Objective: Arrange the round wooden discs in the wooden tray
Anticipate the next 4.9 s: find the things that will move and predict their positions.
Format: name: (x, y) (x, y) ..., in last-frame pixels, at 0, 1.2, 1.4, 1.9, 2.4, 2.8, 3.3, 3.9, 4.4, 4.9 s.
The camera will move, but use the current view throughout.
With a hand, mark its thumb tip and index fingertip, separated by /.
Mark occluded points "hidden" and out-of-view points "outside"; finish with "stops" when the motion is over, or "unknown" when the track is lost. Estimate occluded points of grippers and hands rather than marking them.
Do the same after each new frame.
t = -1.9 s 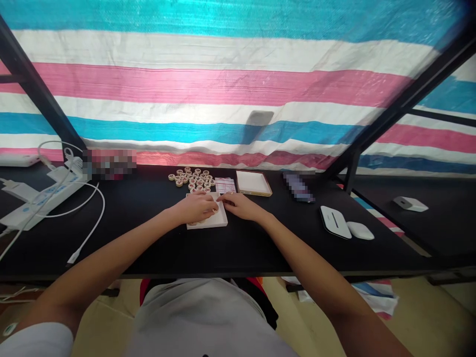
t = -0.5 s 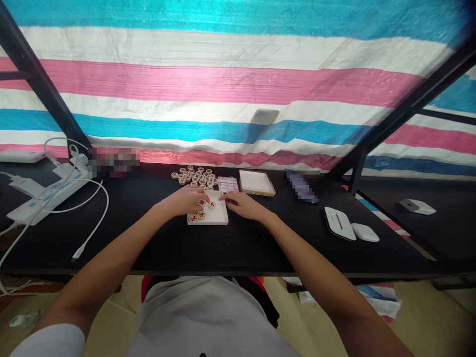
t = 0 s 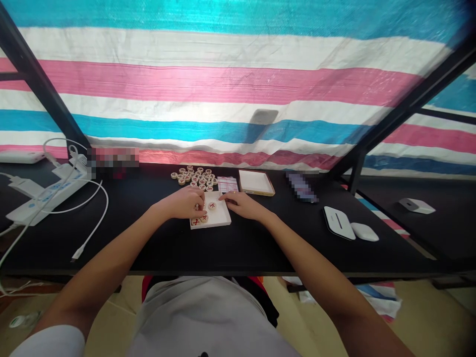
left hand: (206, 213)/(200, 215) (212, 217)/(204, 219) (212, 217)/(210, 217) (208, 214)/(212, 216) (209, 221)/(212, 217) (215, 222)/(209, 225) (216, 213)/(208, 215) (212, 212)/(207, 212) (215, 212)/(216, 205) (219, 216)/(210, 218)

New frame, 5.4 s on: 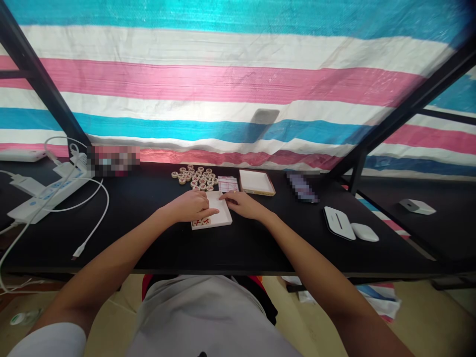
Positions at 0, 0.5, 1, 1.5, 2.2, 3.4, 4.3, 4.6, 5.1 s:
round wooden disc with red character: hidden (192, 186) (186, 188) (208, 197) hidden hidden (208, 196) stops
round wooden disc with red character: hidden hidden hidden hidden hidden hidden (182, 182) (195, 186) (209, 203)
left hand: (217, 211)/(205, 215) (188, 190)/(197, 190) (186, 191)/(185, 192) (213, 201)/(211, 202) (217, 211)/(212, 211) (214, 205)/(209, 204) (183, 186)/(181, 187) (198, 190)/(195, 190) (212, 208)/(209, 209)

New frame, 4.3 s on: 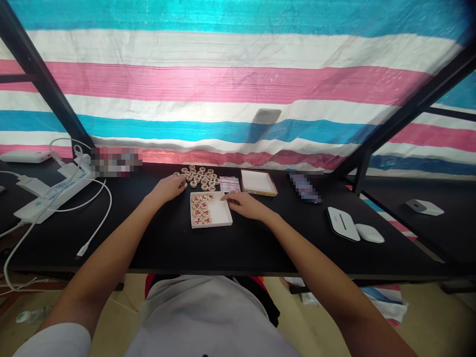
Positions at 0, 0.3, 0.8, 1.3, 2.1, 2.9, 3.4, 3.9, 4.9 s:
round wooden disc with red character: (184, 182) (197, 187) (211, 204) stops
round wooden disc with red character: hidden hidden hidden hidden hidden (187, 184) (188, 183) (214, 211) (212, 209)
left hand: (185, 186)/(183, 188) (200, 190)/(197, 190) (214, 208)/(211, 209) (214, 208)/(208, 209) (206, 195)/(205, 195) (188, 189)/(185, 190) (189, 187)/(187, 187) (217, 215)/(218, 217) (205, 194)/(203, 196)

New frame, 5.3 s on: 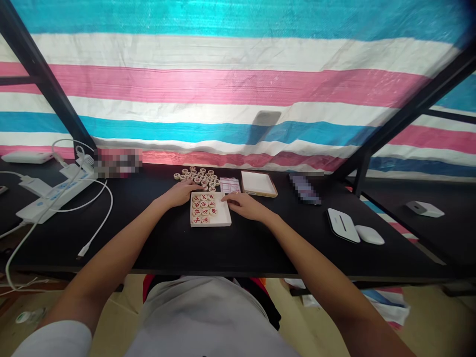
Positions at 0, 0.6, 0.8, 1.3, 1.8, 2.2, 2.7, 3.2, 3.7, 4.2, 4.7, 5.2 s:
round wooden disc with red character: hidden (185, 187) (197, 191) (213, 216) stops
round wooden disc with red character: hidden (212, 188) (212, 188) (212, 188) (212, 188) (212, 188) (212, 188) (211, 187) (224, 192) (219, 196) stops
left hand: (194, 190)/(203, 188) (188, 191)/(185, 192) (199, 194)/(197, 193) (216, 220)/(215, 223) (212, 204)/(210, 207) (192, 187)/(197, 188) (197, 188)/(199, 190) (196, 191)/(196, 195) stops
right hand: (230, 204)/(221, 202) (230, 204)/(221, 202) (229, 204)/(220, 202) (229, 204)/(221, 202) (229, 204)/(221, 202) (230, 203)/(220, 200) (229, 204)/(220, 197) (226, 194)/(211, 188) (224, 196)/(222, 193) (219, 199)/(218, 197) stops

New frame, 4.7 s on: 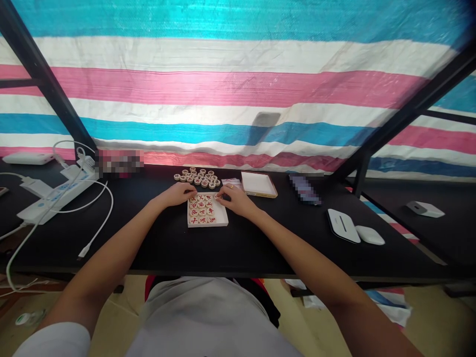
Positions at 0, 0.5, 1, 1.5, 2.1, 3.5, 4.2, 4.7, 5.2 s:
round wooden disc with red character: hidden hidden (185, 180) (188, 183) (197, 185) (220, 209) (217, 202) stops
left hand: (197, 193)/(197, 196) (196, 193)/(197, 196) (186, 186)/(190, 179) (191, 188)/(189, 188) (200, 188)/(196, 189) (200, 192)/(198, 195) (200, 187)/(198, 190) (196, 186)/(197, 189) (196, 188)/(196, 189)
right hand: (217, 199)/(219, 199) (217, 196)/(217, 197) (218, 199)/(215, 199) (218, 198)/(215, 200) (218, 199)/(213, 193) (219, 213)/(221, 212) (216, 192)/(213, 192) (221, 190)/(217, 189) (235, 179)/(230, 179)

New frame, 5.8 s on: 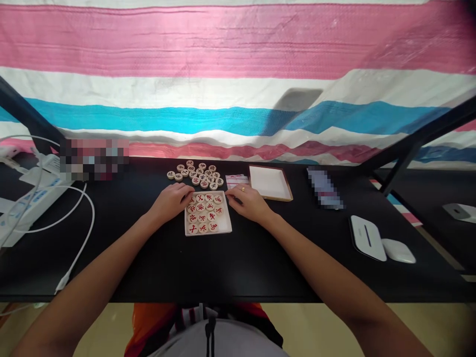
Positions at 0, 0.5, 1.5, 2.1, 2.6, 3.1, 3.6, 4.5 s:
round wooden disc with red character: (205, 183) (205, 183) (202, 180) (203, 181) (219, 219) (220, 215) stops
left hand: (191, 195)/(193, 195) (191, 195)/(193, 195) (190, 196)/(194, 196) (190, 196)/(194, 196) (190, 196)/(194, 196) (190, 195)/(194, 196) (188, 190)/(193, 184) (191, 190)/(193, 184)
right hand: (228, 198)/(222, 199) (227, 199)/(223, 199) (200, 186)/(199, 184) (201, 190)/(197, 180) (219, 229)/(218, 226) (217, 220)/(218, 220) (226, 203)/(214, 196) (227, 203)/(215, 201)

